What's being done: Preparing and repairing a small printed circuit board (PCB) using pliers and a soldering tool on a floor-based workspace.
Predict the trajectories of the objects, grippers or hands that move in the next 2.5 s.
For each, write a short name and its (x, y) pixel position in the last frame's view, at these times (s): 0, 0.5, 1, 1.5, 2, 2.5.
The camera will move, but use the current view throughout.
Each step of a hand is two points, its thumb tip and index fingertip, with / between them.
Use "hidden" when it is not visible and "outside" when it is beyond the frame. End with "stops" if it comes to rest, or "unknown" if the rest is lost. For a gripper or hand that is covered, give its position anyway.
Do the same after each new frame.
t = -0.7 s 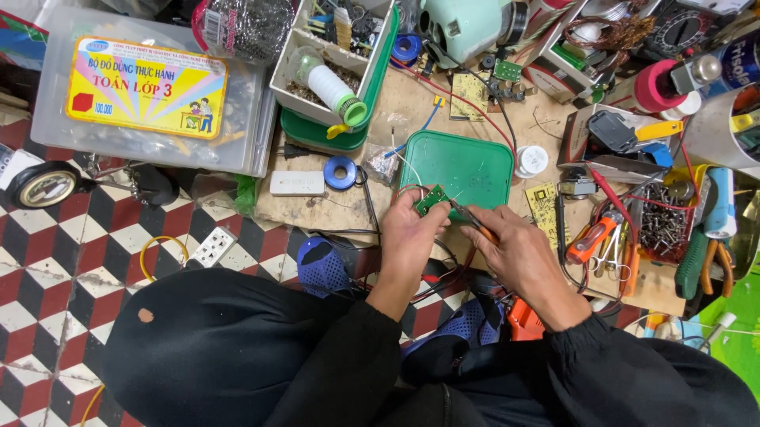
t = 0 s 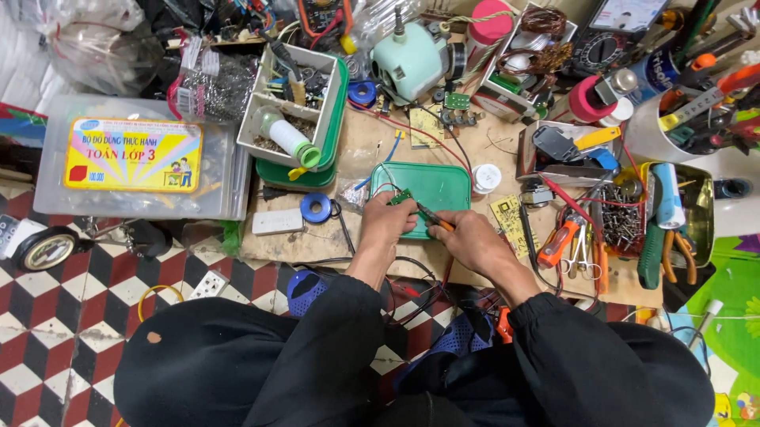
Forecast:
small green circuit board: (401, 199) (400, 199) (389, 208) (402, 231) stops
left hand: (412, 207)/(400, 196) (411, 208)/(402, 197) (402, 212)/(385, 198) (413, 240)/(399, 216) (409, 243)/(390, 221) (410, 242)/(390, 221)
right hand: (436, 235)/(428, 223) (432, 232)/(427, 221) (429, 224)/(442, 200) (437, 226)/(430, 227) stops

